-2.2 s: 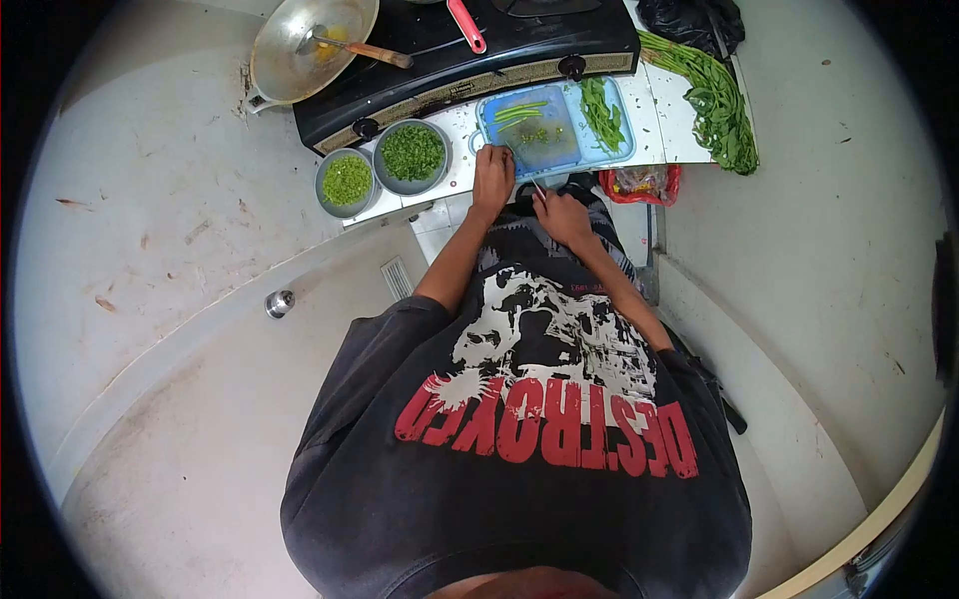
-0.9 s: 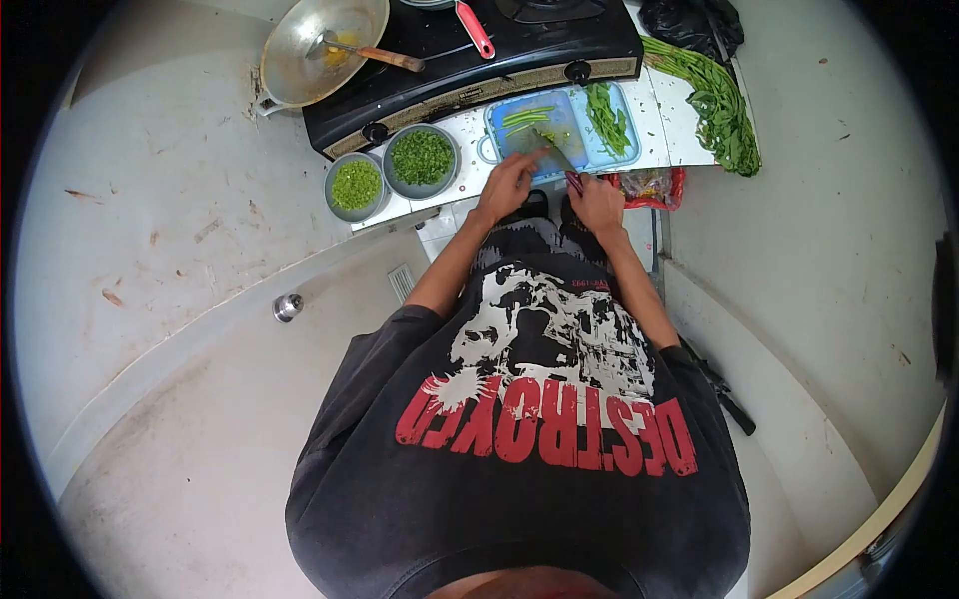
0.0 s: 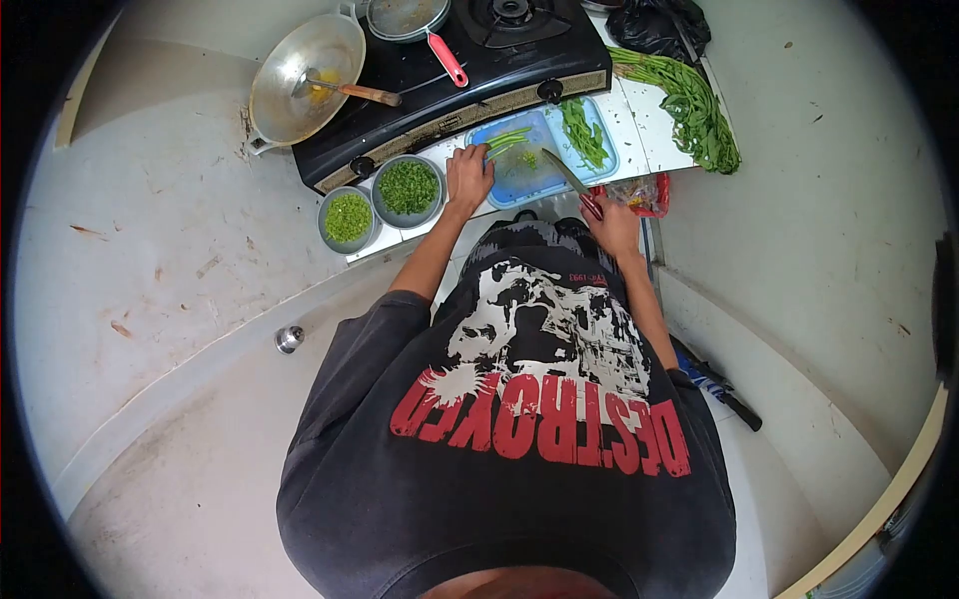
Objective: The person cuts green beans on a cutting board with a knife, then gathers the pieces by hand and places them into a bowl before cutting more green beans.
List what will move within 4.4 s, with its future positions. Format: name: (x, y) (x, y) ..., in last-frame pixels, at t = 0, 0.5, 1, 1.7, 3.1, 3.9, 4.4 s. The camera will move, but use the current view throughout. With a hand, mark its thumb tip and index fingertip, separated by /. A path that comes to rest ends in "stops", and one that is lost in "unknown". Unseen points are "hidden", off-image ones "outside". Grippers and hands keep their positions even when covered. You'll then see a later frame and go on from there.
knife with red handle: (571, 178) (575, 171) (591, 157) (602, 156) (534, 135) (523, 192) (550, 171)
small bunch of green beans: (505, 141) (507, 139) (506, 137) (511, 136) (526, 188) (487, 224) (491, 190)
left hand: (490, 163)/(487, 150) (495, 149)/(496, 137) (500, 156)/(501, 147) (502, 148)/(502, 138) (525, 192)/(526, 184) (488, 219)/(487, 213) (494, 191)/(492, 186)
right hand: (584, 208)/(593, 208) (585, 199)/(594, 200) (599, 184)/(609, 184) (611, 181)/(619, 186) (535, 172)/(534, 166) (536, 207)/(547, 206) (560, 190)/(571, 196)

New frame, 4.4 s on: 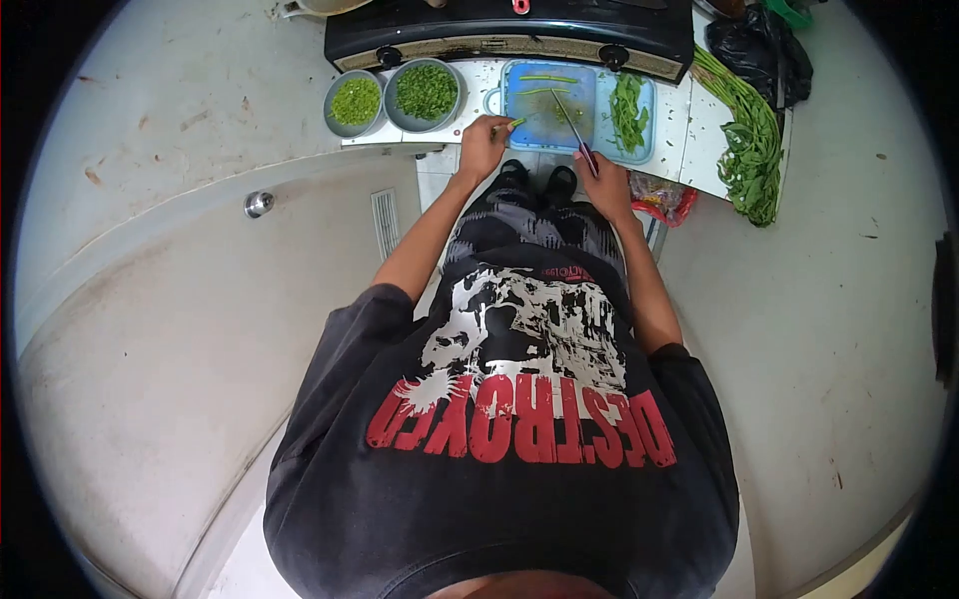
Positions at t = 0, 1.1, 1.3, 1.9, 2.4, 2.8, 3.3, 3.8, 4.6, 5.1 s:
knife with red handle: (575, 132) (570, 146) (564, 147) (553, 145) (551, 143) (548, 144) (546, 141) (539, 126) (539, 127) (543, 134)
small bunch of green beans: (508, 126) (526, 125) stops
left hand: (509, 127)/(510, 122) (531, 130)/(531, 122) stops
right hand: (576, 154)/(586, 166) (572, 170)/(579, 179) (569, 173)/(577, 180) (555, 174)/(568, 184) (552, 173)/(566, 185) (551, 173)/(566, 179) (547, 168)/(563, 175) (541, 153)/(557, 160) (543, 154)/(558, 160) (548, 163)/(562, 167)

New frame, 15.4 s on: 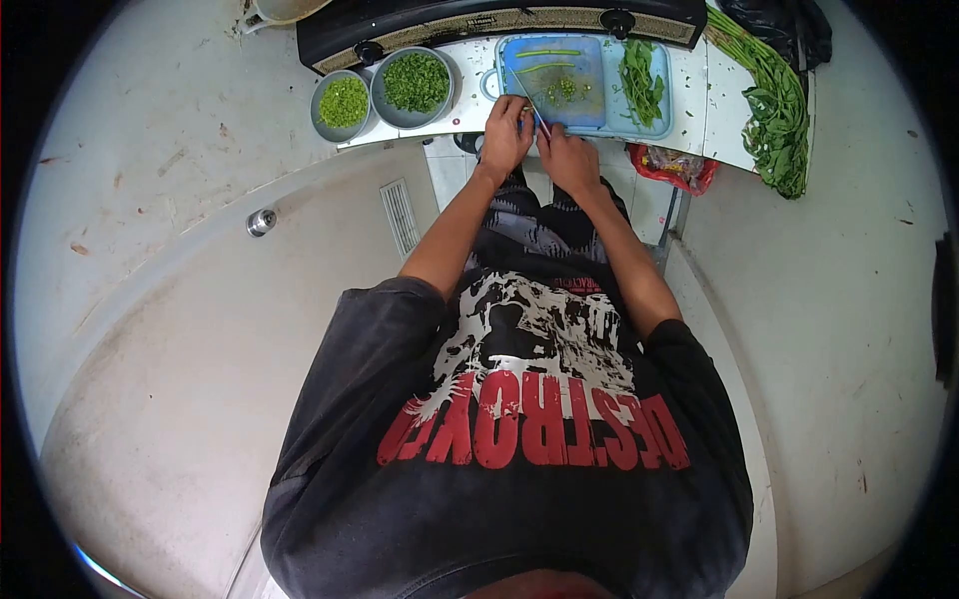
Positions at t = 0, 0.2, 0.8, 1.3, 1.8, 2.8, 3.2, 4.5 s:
knife with red handle: (532, 103) (532, 103) (533, 103) (536, 111) (530, 102) (552, 110) stops
right hand: (538, 134)/(555, 139) (538, 133)/(555, 138) (540, 134)/(557, 140) (543, 140)/(559, 144) (536, 131)/(553, 136) (556, 141)/(571, 146) stops

